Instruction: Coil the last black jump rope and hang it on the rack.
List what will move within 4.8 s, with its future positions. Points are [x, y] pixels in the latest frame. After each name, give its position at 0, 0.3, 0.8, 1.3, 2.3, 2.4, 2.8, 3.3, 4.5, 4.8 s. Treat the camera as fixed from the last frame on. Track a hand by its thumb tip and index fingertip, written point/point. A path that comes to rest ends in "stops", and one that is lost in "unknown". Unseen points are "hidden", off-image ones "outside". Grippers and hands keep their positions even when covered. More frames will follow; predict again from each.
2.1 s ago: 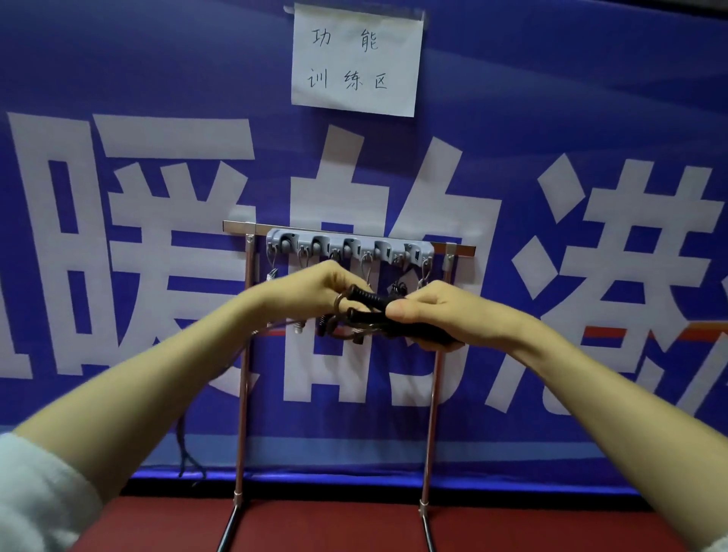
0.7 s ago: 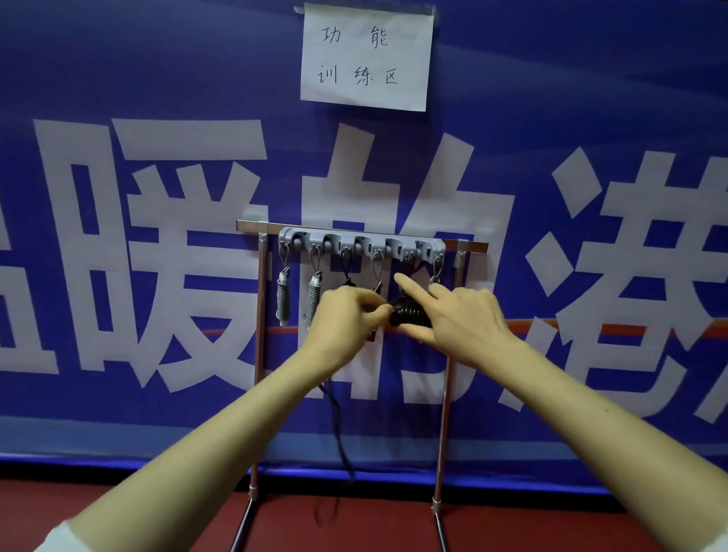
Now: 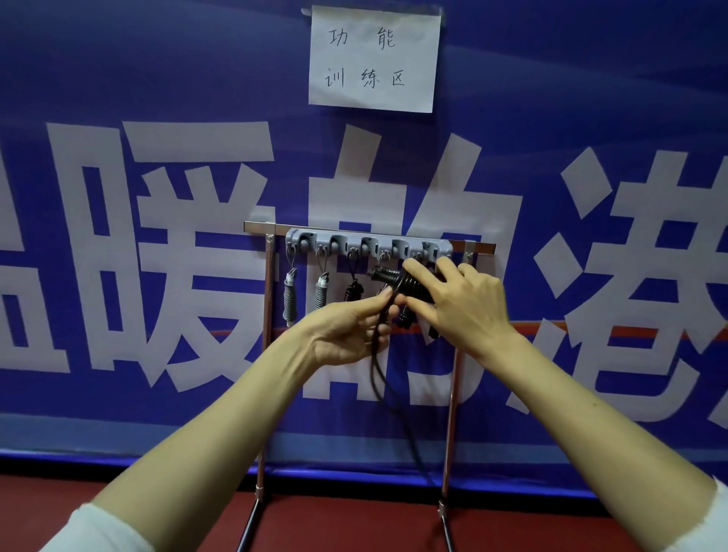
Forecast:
black jump rope: [414, 287] [425, 292] [418, 300] [425, 305] [407, 336] [410, 317] [415, 302] [421, 303] [420, 312] [417, 309]
left hand: [396, 289]/[408, 303] [404, 291]/[405, 315] [400, 282]/[409, 281] [391, 304]/[420, 333] [394, 315]/[405, 311] [393, 305]/[398, 296] [391, 297]/[411, 315] [397, 301]/[394, 306] [393, 297]/[406, 292] [386, 278]/[403, 283]
right hand: [404, 293]/[411, 261] [408, 294]/[409, 259] [406, 266]/[400, 298] [414, 266]/[422, 317] [381, 338]/[389, 343] [389, 319]/[389, 309] [402, 307]/[415, 278] [403, 306]/[407, 269] [402, 282]/[414, 292] [400, 266]/[382, 297]

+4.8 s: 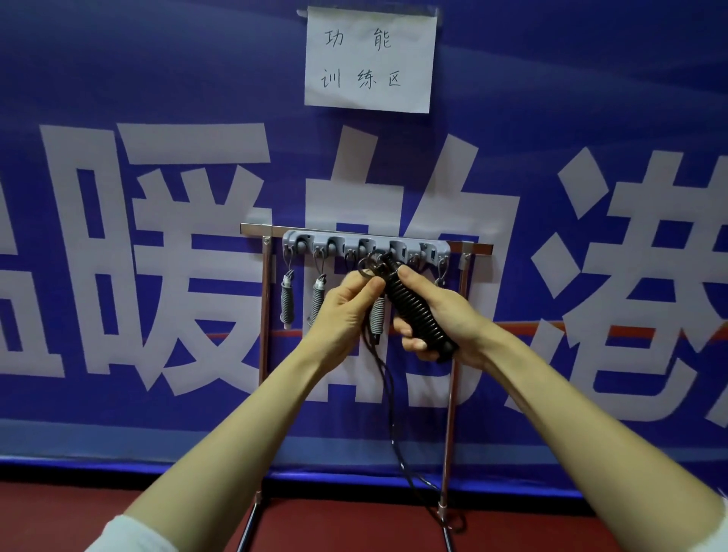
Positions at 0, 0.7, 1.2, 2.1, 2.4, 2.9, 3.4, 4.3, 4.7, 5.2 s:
black jump rope: [415, 311] [399, 321] [375, 320] [388, 309] [386, 312] [364, 305] [380, 349] [366, 305] [356, 306] [385, 345]
left hand: [383, 280]/[401, 285] [409, 277]/[400, 280] [386, 278]/[405, 284] [412, 327]/[391, 292] [403, 328]/[401, 278] [373, 320]/[371, 279] [380, 362]/[402, 322] [373, 313]/[372, 279] [364, 319]/[363, 280] [382, 364]/[399, 344]
right hand: [397, 268]/[380, 299] [406, 272]/[364, 305] [398, 300]/[383, 281] [403, 279]/[406, 301] [404, 283]/[401, 301] [401, 317]/[401, 311] [402, 332]/[395, 327] [377, 307]/[365, 289] [393, 306]/[399, 309] [380, 326]/[383, 332]

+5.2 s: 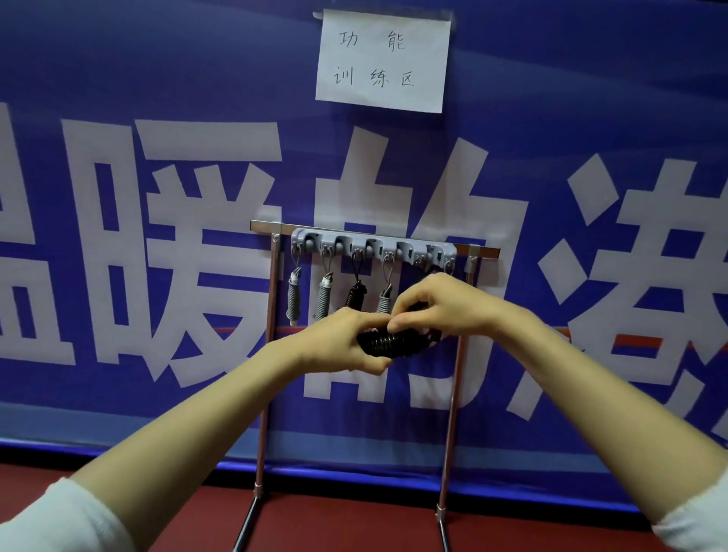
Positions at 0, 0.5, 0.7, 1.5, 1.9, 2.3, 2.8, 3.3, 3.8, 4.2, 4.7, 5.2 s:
black jump rope: [389, 343] [399, 341] [390, 309] [373, 304] [377, 305] [382, 312] [395, 316] [376, 327] [371, 330] [363, 331] [362, 328] [359, 334]
left hand: [386, 361]/[402, 342] [406, 362]/[390, 313] [402, 323]/[378, 292] [390, 303]/[388, 283] [394, 314]/[376, 288] [402, 319]/[382, 296] [415, 330]/[394, 290] [398, 313]/[399, 300] [380, 312]/[399, 304] [373, 316]/[394, 297] [374, 311]/[394, 284] [374, 309]/[401, 308]
right hand: [385, 323]/[388, 329] [387, 317]/[395, 313] [390, 291]/[394, 303] [407, 295]/[400, 288] [417, 270]/[401, 285] [433, 253]/[402, 248] [419, 267]/[417, 267] [426, 266]/[410, 246] [427, 269]/[429, 235] [419, 280]/[405, 268] [414, 289]/[410, 292] [413, 302]/[408, 288]

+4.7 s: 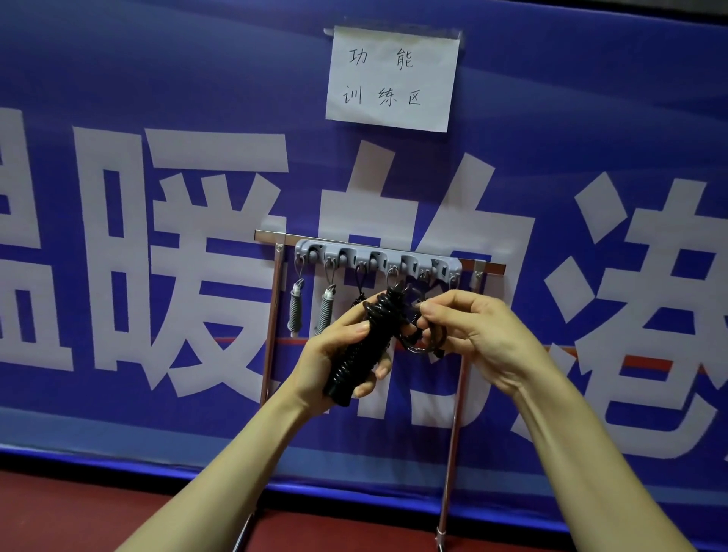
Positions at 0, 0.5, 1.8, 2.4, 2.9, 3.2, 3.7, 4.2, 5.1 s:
black jump rope: [364, 347] [361, 354] [363, 347] [370, 354] [373, 346] [375, 345] [378, 336] [379, 333] [365, 376]
left hand: [377, 330]/[399, 302] [377, 329]/[405, 327] [380, 323]/[409, 311] [394, 329]/[413, 330] [386, 324]/[403, 308] [387, 318]/[402, 302] [386, 311]/[398, 291] [385, 314]/[395, 294] [380, 356]/[388, 359]
right hand: [420, 308]/[415, 310] [418, 322]/[413, 306] [421, 310]/[405, 307] [419, 301]/[417, 310] [417, 311]/[416, 308] [417, 297]/[414, 296] [416, 314]/[409, 306] [418, 313]/[412, 303] [424, 300]/[424, 295]

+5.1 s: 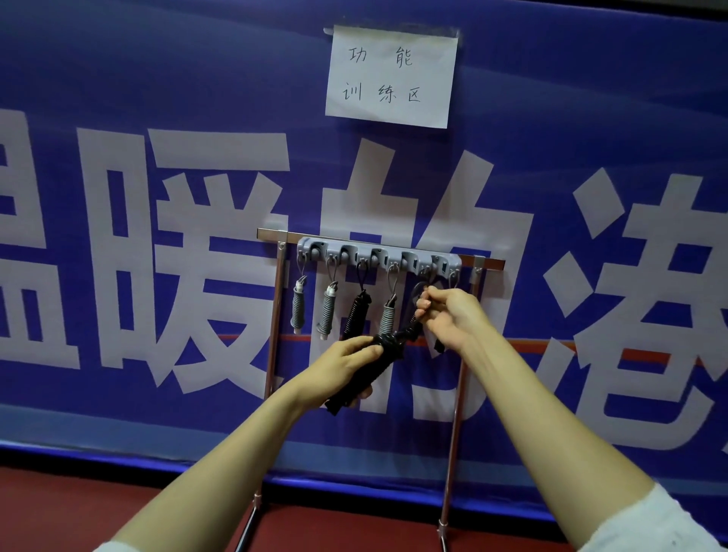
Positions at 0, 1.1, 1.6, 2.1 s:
black jump rope: [369, 369] [434, 341] [450, 327] [449, 324]
left hand: [382, 349]/[391, 352] [439, 286]/[437, 288] [448, 280]/[446, 285] [450, 281]/[449, 286]
right hand: [425, 294]/[424, 290] [443, 269]/[440, 267] [463, 283]/[465, 275] [460, 284]/[461, 281]

